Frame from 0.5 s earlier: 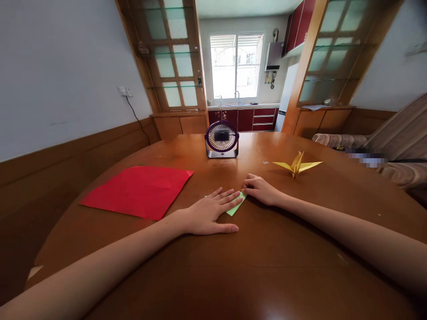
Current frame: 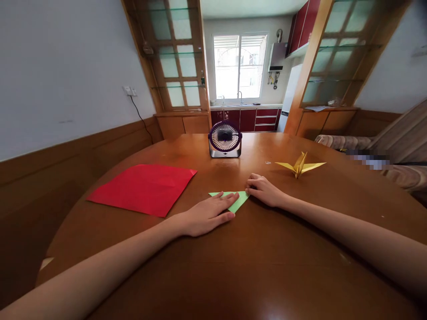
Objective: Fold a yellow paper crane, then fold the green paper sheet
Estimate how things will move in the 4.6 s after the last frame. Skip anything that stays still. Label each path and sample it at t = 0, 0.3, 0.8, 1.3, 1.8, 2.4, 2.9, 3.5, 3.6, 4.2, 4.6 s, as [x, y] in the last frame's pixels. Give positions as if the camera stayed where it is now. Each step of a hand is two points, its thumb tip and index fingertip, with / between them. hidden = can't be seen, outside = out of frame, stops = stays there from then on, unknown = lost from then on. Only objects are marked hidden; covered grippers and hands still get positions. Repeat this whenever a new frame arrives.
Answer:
left hand: [234, 216]/[239, 195] [232, 211]/[233, 193] [234, 229]/[240, 203] [236, 216]/[231, 192] [229, 205]/[229, 193] [221, 198]/[222, 193] [222, 200]/[226, 191] [234, 205]/[229, 189] [233, 205]/[228, 189] [225, 202]/[220, 186] [216, 194]/[220, 194]
right hand: [245, 189]/[249, 195] [246, 189]/[250, 195] [248, 196]/[234, 197] [243, 200]/[233, 195] [251, 200]/[242, 196] [258, 194]/[259, 198] [248, 198]/[234, 190] [238, 207]/[228, 192] [238, 208]/[228, 193] [239, 211]/[229, 193] [235, 201]/[228, 189]

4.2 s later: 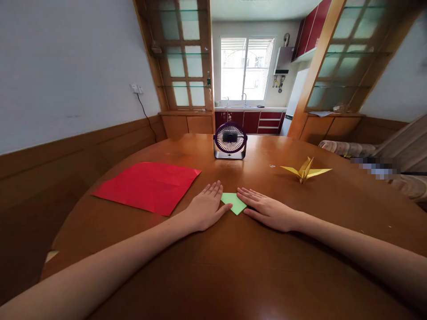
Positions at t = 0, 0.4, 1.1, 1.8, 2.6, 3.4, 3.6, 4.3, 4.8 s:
left hand: [230, 203]/[224, 188] [221, 195]/[225, 196] [220, 194]/[222, 197] [219, 196]/[221, 198] [218, 198]/[221, 199] [217, 202]/[222, 200] [222, 205]/[225, 200] stops
right hand: [245, 213]/[235, 195] [241, 203]/[234, 191] [246, 197]/[238, 194] [245, 203]/[239, 200] [248, 225]/[232, 206] [248, 228]/[232, 213] [248, 227]/[233, 213] [249, 224]/[238, 216] [249, 222]/[234, 214]

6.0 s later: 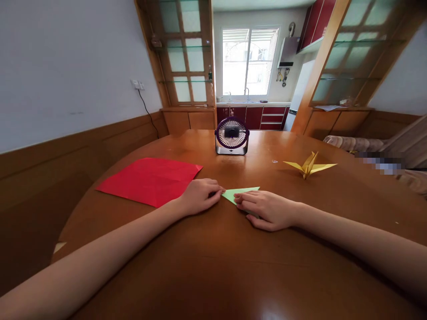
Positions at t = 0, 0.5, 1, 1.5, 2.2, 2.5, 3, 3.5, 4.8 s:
green folded paper: [236, 196] [237, 194] [236, 196] [240, 196] [244, 198] [245, 198] [247, 198] [244, 199] [243, 198]
left hand: [221, 192]/[225, 194] [225, 188]/[219, 189] [226, 191]/[225, 186] [241, 217]/[240, 191] [241, 226]/[243, 192] [241, 226]/[244, 196] [241, 232]/[251, 200] [238, 219]/[243, 193] [224, 192]/[226, 195]
right hand: [248, 218]/[240, 214] [249, 218]/[242, 215] [249, 217]/[244, 214] [249, 216]/[243, 213] [251, 211]/[256, 214] [253, 208]/[259, 214] stops

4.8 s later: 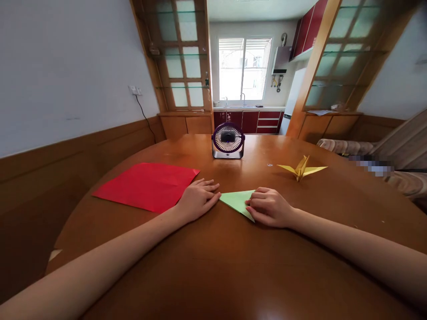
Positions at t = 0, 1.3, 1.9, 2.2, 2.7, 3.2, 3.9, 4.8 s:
left hand: [220, 196]/[222, 199] [223, 199]/[220, 194] [221, 202]/[227, 204] [225, 215]/[234, 211] [228, 214]/[231, 208] [228, 204]/[228, 207] [228, 202]/[229, 204] [229, 202]/[229, 200]
right hand: [248, 209]/[253, 215] [246, 197]/[248, 173] [254, 201]/[245, 205] [258, 208]/[242, 211] [248, 220]/[237, 207] [249, 202]/[243, 204] [247, 195]/[242, 193] [246, 203]/[237, 192]

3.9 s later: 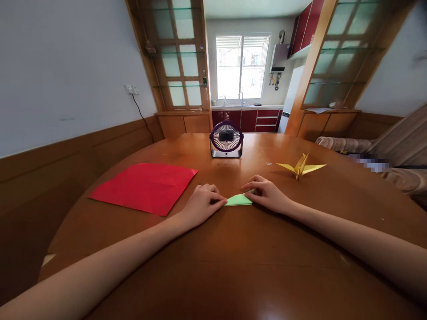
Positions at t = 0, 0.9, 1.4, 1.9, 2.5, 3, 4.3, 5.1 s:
left hand: [227, 201]/[228, 204] [228, 202]/[228, 199] [229, 198]/[232, 191] [230, 196]/[230, 192] [228, 194]/[229, 189] [227, 189]/[226, 181] [234, 199]/[233, 196] [226, 198]/[229, 195]
right hand: [246, 194]/[241, 192] [245, 202]/[236, 192] [246, 197]/[236, 188] [245, 193]/[239, 193] [247, 191]/[243, 194] [247, 191]/[244, 194] [245, 195]/[243, 197] [241, 199]/[240, 202]

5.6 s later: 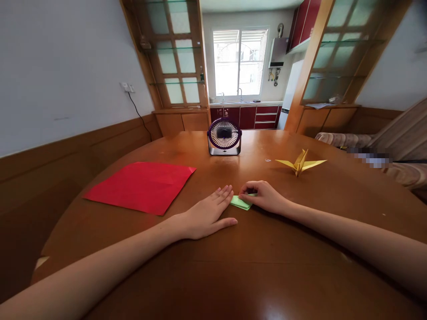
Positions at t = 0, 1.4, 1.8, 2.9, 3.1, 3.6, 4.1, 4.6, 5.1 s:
green folded paper: [240, 203] [238, 197] [237, 200] [235, 201] [234, 201] [230, 198] [229, 198] [231, 198] [232, 200]
left hand: [237, 223]/[237, 194] [222, 196]/[233, 187] [227, 195]/[231, 196] [226, 192]/[225, 193] [225, 194]/[227, 198] [218, 205]/[229, 202] [218, 204]/[230, 202] [219, 205]/[232, 201] [219, 208]/[230, 202]
right hand: [240, 196]/[240, 198] [243, 194]/[240, 191] [242, 195]/[241, 198] [234, 196]/[234, 197] [235, 196]/[234, 198] [244, 206]/[227, 205] [241, 211]/[227, 206] [246, 208]/[230, 207] [247, 207]/[239, 212]

